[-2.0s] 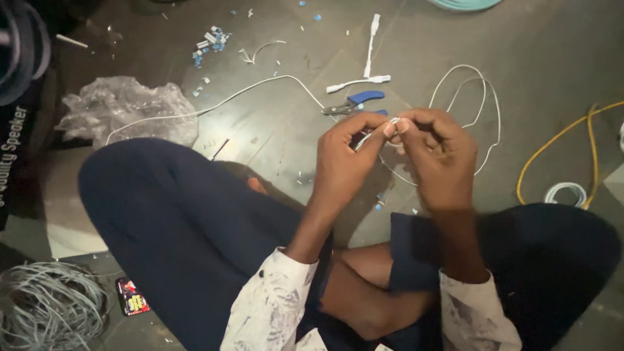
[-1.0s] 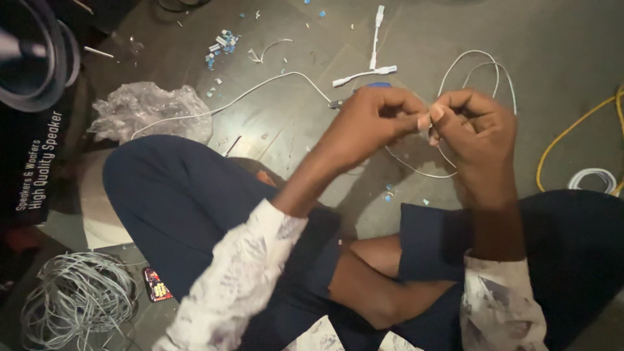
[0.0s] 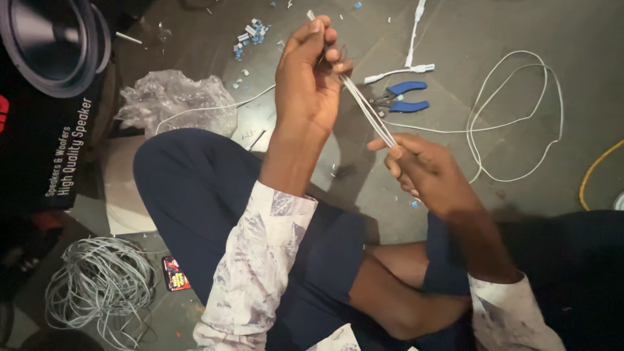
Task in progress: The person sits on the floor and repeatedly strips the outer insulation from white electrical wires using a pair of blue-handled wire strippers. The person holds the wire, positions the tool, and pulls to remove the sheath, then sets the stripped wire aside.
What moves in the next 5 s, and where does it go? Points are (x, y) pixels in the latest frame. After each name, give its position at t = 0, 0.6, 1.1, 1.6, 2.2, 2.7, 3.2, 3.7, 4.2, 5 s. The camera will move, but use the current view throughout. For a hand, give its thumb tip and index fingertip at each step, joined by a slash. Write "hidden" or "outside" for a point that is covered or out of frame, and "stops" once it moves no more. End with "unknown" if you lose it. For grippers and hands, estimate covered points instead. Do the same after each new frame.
long white wire: (363, 104) (362, 106) (416, 116) (442, 158) (459, 118) (372, 124) (368, 114) (361, 120) (376, 122) (474, 103)
left hand: (318, 27)/(322, 22) (314, 31)/(324, 27) (279, 9)/outside (435, 163)/(436, 159) (445, 121)/(444, 116) (365, 53)/(377, 57) (349, 45)/(366, 48) (337, 44)/(353, 44) (388, 57)/(397, 75) (456, 123)/(472, 98)
right hand: (392, 151)/(372, 148) (397, 160)/(388, 158) (443, 155)/(436, 150) (452, 159)/(445, 150) (473, 123)/(476, 120) (440, 135)/(422, 135) (400, 152)/(373, 160) (388, 168)/(365, 174) (426, 139)/(423, 127) (489, 105)/(484, 94)

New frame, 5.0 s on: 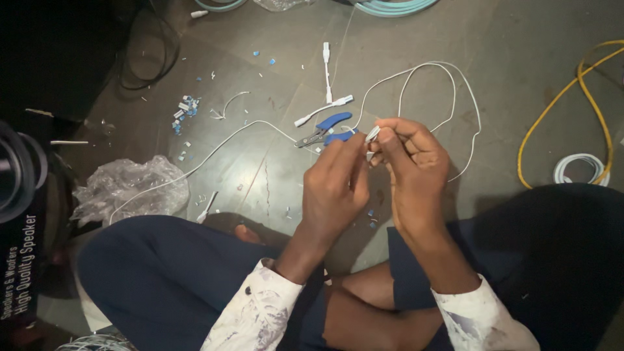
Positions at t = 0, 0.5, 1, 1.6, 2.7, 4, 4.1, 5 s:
long white wire: (371, 136) (374, 136) (379, 150) (312, 152) (289, 162) (364, 147) stops
left hand: (363, 158)/(364, 135) (363, 161)/(367, 136) (372, 161)/(375, 140) (309, 127)/(324, 127) (189, 114)/(206, 116) (354, 160)/(354, 150) stops
right hand: (386, 133)/(380, 124) (383, 140)/(378, 126) (388, 143)/(383, 136) (317, 173)/(324, 126) (350, 182)/(342, 188) (375, 147)/(377, 140) (373, 144)/(376, 138) (376, 150)/(375, 130)

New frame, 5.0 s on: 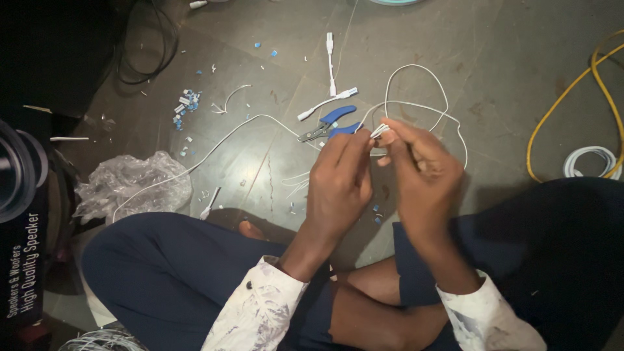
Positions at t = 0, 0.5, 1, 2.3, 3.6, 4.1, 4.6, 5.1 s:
long white wire: (378, 132) (386, 135) (388, 146) (306, 160) (374, 144) (369, 144) (378, 152) (379, 154)
left hand: (365, 152)/(367, 132) (372, 155)/(377, 136) (383, 159)/(385, 154) (205, 110)/(225, 114) (360, 140)/(360, 161) (360, 140)/(366, 158) (370, 150)/(374, 170) (369, 152)/(374, 171)
right hand: (388, 137)/(387, 117) (389, 137)/(386, 121) (390, 144)/(384, 132) (355, 181)/(345, 184) (403, 150)/(388, 146) (391, 150)/(382, 142) (393, 147)/(380, 132) (388, 153)/(383, 138)

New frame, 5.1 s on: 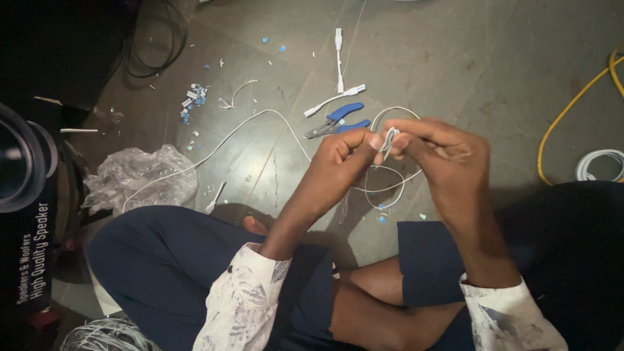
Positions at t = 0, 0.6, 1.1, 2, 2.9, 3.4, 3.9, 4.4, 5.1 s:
long white wire: (388, 142) (387, 148) (394, 145) (299, 148) (361, 162) (389, 152) (380, 126) (386, 133) (392, 155)
left hand: (378, 139)/(382, 160) (381, 147)/(383, 167) (390, 155)/(394, 156) (236, 90)/(250, 94) (240, 102)/(255, 97) (376, 153)/(373, 153) (372, 129)/(381, 142) (374, 136)/(383, 154) (384, 152)/(388, 179)
right hand: (398, 141)/(393, 126) (394, 150)/(390, 135) (401, 143)/(397, 134) (333, 177)/(324, 193) (400, 160)/(391, 155) (393, 155)/(391, 144) (399, 140)/(391, 133) (406, 136)/(393, 127) (407, 148)/(398, 136)

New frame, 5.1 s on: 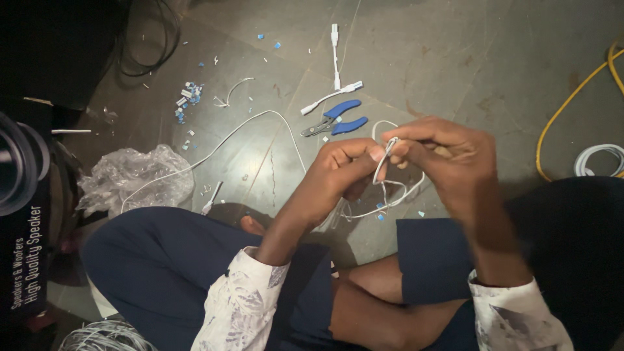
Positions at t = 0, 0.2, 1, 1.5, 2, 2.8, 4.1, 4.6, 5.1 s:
long white wire: (386, 154) (385, 153) (387, 150) (385, 143) (389, 140) (327, 148) (201, 129) (266, 136) (265, 122)
left hand: (378, 151)/(382, 178) (376, 154)/(388, 170) (379, 152)/(380, 175) (380, 151)/(386, 151) (382, 147)/(390, 150) (307, 109)/(323, 116) (94, 86)/(109, 82) (190, 63)/(214, 90) (177, 25)/(217, 48)
right hand: (400, 146)/(392, 135) (397, 145)/(389, 131) (401, 149)/(392, 138) (395, 144)/(387, 132) (398, 142)/(390, 130) (332, 168)/(334, 146) (534, 83)/(513, 128) (383, 131)/(389, 114) (301, 177)/(295, 165)

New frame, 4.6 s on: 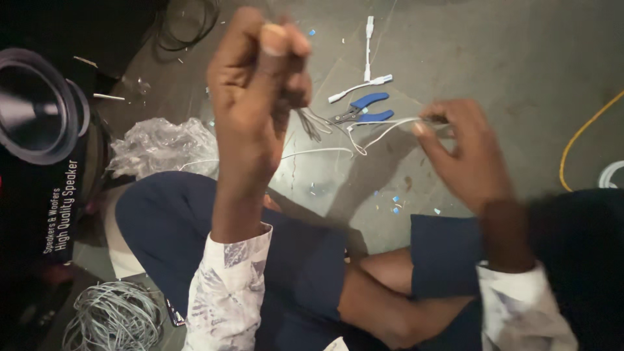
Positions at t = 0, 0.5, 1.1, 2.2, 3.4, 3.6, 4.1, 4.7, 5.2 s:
long white wire: (312, 119) (317, 104) (166, 108) (337, 112) (330, 106) (362, 109) (393, 112) (399, 82) (419, 86)
left hand: (271, 36)/(282, 65) outside/(304, 21) outside/(56, 27) (316, 30)/(332, 45) (266, 30)/(281, 29) (110, 28)/(137, 37) (383, 122)/(384, 120) (389, 98)/(387, 87) (404, 108)/(408, 85)
right hand: (419, 131)/(426, 116) (335, 166)/(329, 155) (526, 85)/(515, 91) (350, 132)/(335, 130) (371, 147)/(364, 154) (415, 128)/(412, 128) (413, 124)/(398, 113) (420, 97)/(423, 85) (428, 93)/(436, 75)

